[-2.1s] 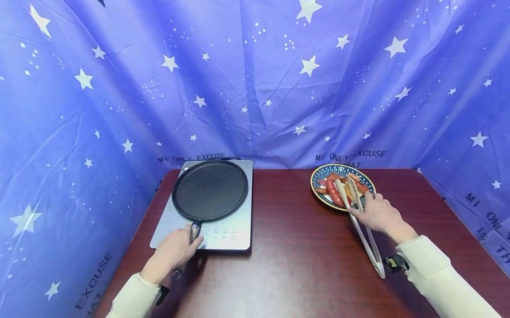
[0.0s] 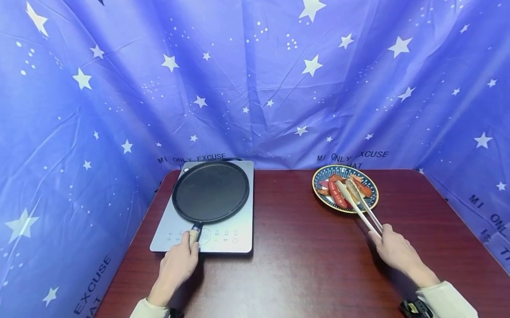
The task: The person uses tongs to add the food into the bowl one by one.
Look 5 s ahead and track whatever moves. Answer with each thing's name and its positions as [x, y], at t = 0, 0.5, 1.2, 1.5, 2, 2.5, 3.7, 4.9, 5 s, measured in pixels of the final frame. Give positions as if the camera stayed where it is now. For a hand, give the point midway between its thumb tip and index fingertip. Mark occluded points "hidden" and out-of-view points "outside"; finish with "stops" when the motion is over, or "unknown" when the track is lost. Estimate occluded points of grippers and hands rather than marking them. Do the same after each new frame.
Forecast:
red sausage: [336, 194] [336, 194] [336, 194] [336, 194] [336, 192] [336, 190] [339, 184] [334, 178] [330, 178]
right hand: [386, 235] [381, 227] [381, 231] [384, 232] [380, 233] [379, 233] [382, 228] [373, 227] [370, 226]

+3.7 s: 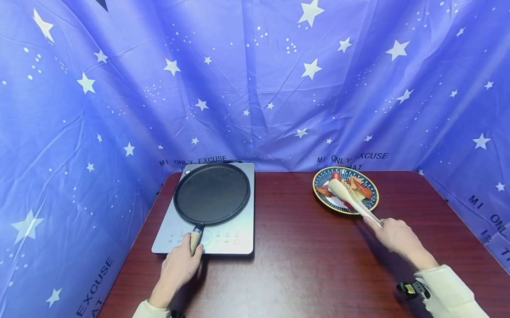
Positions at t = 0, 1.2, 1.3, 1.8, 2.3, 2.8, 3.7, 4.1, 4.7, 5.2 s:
white kitchen tongs: [367, 215] [364, 216] [362, 216] [343, 213] [317, 214] [293, 214] [261, 211] [255, 210] [250, 211] [247, 212]
red sausage: [339, 185] [334, 179] [330, 179] [311, 179] [285, 182] [260, 185] [231, 190] [225, 192] [220, 192] [218, 192]
right hand: [382, 229] [373, 227] [371, 227] [352, 224] [326, 225] [303, 226] [271, 223] [265, 221] [260, 222] [257, 220]

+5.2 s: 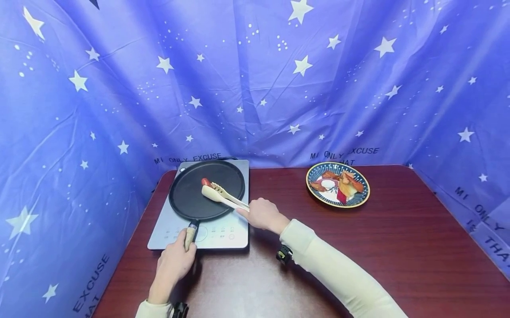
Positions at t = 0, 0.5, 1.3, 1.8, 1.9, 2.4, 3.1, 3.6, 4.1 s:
white kitchen tongs: [241, 208] [238, 207] [235, 206] [231, 205] [230, 205] [226, 205] [223, 204] [225, 205] [241, 201]
red sausage: [213, 188] [209, 189] [205, 190] [202, 188] [201, 189] [196, 189] [194, 189] [190, 192] [190, 192]
right hand: [251, 215] [249, 214] [246, 212] [241, 211] [240, 211] [235, 211] [232, 210] [234, 213] [251, 209]

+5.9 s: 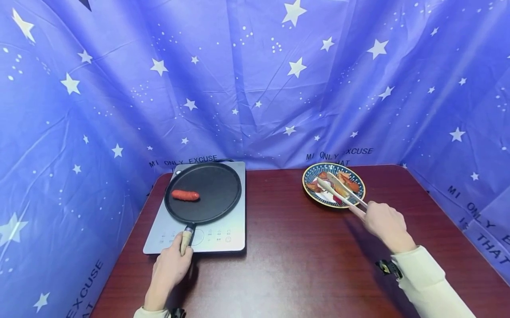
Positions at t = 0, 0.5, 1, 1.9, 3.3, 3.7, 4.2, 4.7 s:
white kitchen tongs: [359, 207] [371, 212] [378, 211] [376, 208] [377, 209] [375, 210] stops
yellow food slice: [341, 188] [341, 188] [341, 188] [341, 185] [338, 184] [334, 179] stops
right hand: [367, 215] [383, 220] [388, 220] [389, 217] [388, 220] [386, 219] [383, 221] [382, 221]

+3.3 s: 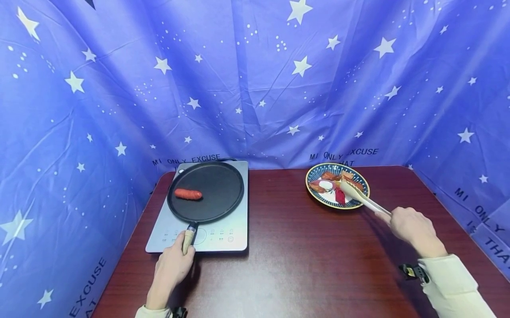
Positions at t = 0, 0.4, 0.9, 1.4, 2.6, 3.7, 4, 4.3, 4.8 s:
white kitchen tongs: [382, 211] [380, 212] [377, 214] [378, 214] [355, 212] [307, 204] [290, 204] [277, 205] [266, 207]
yellow food slice: [343, 185] [338, 180] [335, 177] [335, 177] [309, 174] [256, 174] [239, 178] [227, 181] [220, 187]
right hand: [394, 222] [391, 221] [388, 223] [386, 223] [362, 220] [315, 213] [299, 213] [287, 215] [275, 216]

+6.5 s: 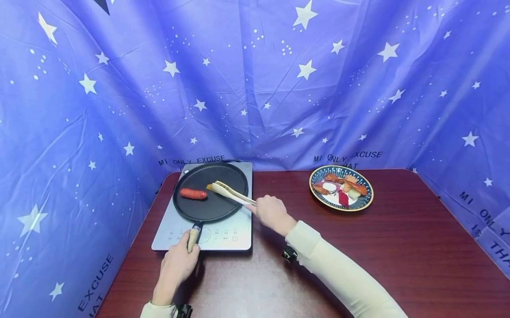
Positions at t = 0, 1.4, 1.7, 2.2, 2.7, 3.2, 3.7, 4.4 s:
white kitchen tongs: [249, 203] [239, 198] [236, 196] [233, 196] [230, 196] [231, 193] [234, 192] [250, 187]
yellow food slice: [214, 187] [208, 184] stops
right hand: [260, 210] [249, 203] [246, 202] [242, 202] [239, 201] [240, 199] [243, 198] [259, 194]

